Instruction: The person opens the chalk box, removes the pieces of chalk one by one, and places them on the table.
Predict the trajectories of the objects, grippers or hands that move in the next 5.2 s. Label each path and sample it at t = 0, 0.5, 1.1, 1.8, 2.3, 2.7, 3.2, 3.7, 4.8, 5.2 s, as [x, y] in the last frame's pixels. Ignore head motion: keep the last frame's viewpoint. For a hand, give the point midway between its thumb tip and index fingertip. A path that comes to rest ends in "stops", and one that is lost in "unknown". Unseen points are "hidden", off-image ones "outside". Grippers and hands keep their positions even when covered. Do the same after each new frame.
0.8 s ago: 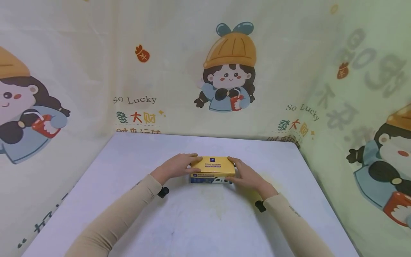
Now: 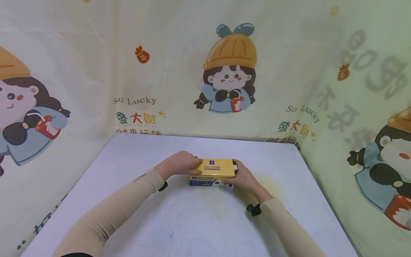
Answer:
left hand: [201, 169] [200, 171] [200, 166] [200, 152] [194, 146] [195, 147] [198, 155] [201, 161] [195, 154] [189, 150]
right hand: [226, 171] [225, 171] [224, 173] [225, 172] [225, 172] [226, 172] [225, 172] [225, 171] [234, 151] [237, 154]

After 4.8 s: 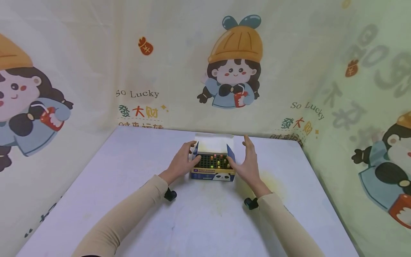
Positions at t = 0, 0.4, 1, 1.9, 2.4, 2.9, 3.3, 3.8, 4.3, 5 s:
left hand: [197, 150] [192, 145] [182, 153] [193, 154] [203, 155] [210, 158] [212, 161] stops
right hand: [237, 147] [240, 150] [242, 162] [235, 162] [231, 163] [229, 163] stops

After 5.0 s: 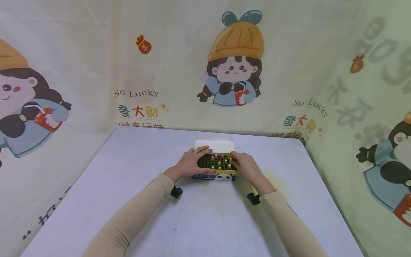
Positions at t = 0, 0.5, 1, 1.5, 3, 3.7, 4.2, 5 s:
yellow chalk stick: [229, 158] [229, 157] [229, 159] [229, 157] [247, 150] [253, 154] [257, 159] [265, 167]
right hand: [229, 162] [229, 158] [230, 163] [229, 161] [246, 153] [253, 158] [256, 163] [268, 172]

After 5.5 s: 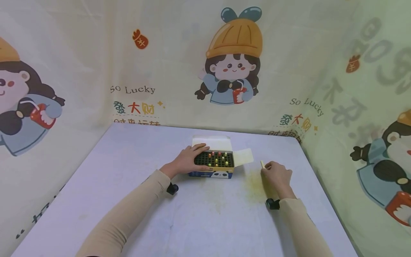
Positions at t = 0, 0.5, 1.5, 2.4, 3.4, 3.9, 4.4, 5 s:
right hand: [267, 170] [267, 161] [230, 157] [223, 161] [224, 156] [223, 160] [224, 160] [226, 157]

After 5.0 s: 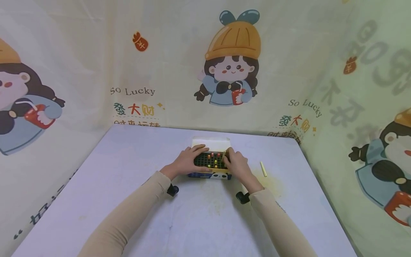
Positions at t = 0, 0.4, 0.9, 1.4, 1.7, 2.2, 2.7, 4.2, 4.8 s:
yellow chalk stick: [223, 156] [222, 156] [221, 156] [222, 156] [222, 155] [222, 154] [221, 153] [224, 150] [227, 147]

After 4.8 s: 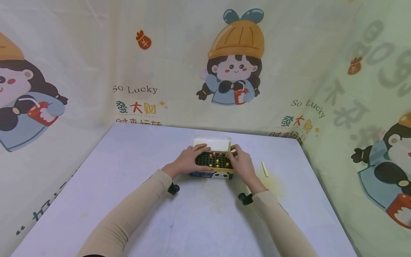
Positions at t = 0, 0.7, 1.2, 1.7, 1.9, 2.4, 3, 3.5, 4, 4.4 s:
yellow chalk stick: [229, 146] [236, 148] [240, 150] [246, 153] [249, 156] [255, 157] [262, 168] stops
right hand: [228, 152] [235, 154] [239, 155] [246, 159] [249, 162] [256, 163] [266, 175] stops

